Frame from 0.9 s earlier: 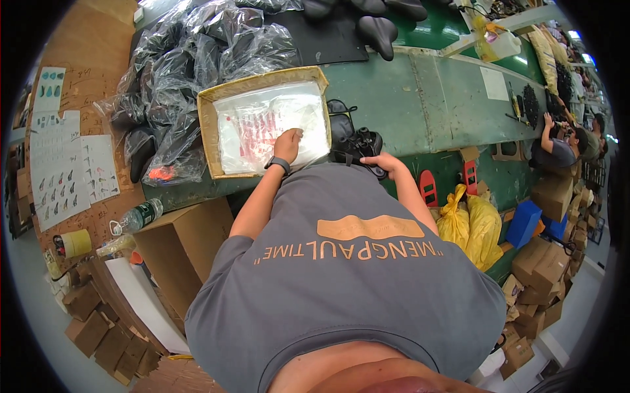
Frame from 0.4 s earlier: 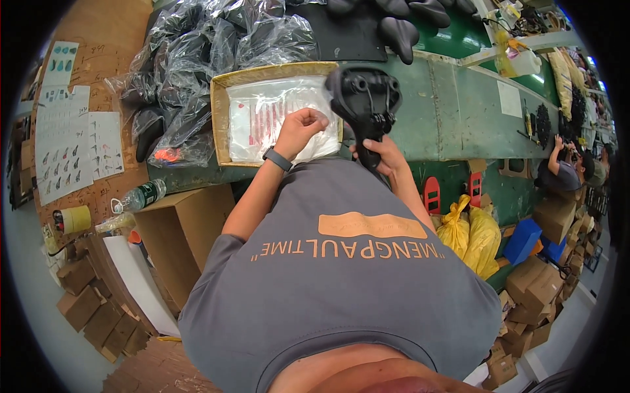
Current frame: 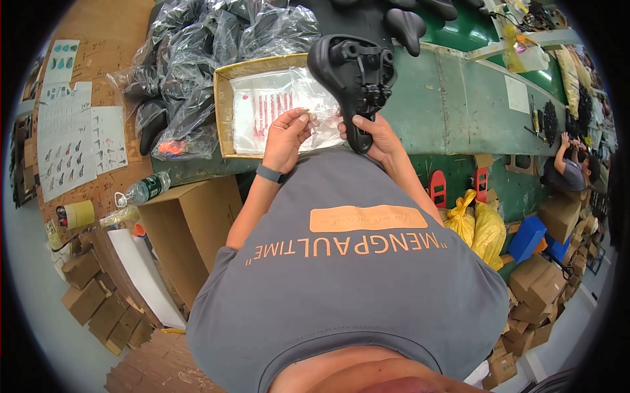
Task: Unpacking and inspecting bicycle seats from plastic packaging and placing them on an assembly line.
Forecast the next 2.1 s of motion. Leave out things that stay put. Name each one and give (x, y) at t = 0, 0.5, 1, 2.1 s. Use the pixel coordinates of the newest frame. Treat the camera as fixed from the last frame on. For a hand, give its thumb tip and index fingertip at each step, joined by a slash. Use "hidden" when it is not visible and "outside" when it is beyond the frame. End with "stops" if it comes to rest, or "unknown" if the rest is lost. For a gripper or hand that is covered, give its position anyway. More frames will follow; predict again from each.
black bicycle seat: (354, 83) (380, 84) (367, 89) (384, 77)
clear plastic bag with red print: (293, 108) (305, 109) (303, 110) (324, 96)
left hand: (306, 117)/(309, 112) (299, 119)/(298, 112) (296, 129)/(288, 113) (311, 68)/(313, 65)
right hand: (354, 118)/(345, 107) (380, 132)/(366, 115) (372, 130)/(356, 114) (392, 127)/(402, 90)

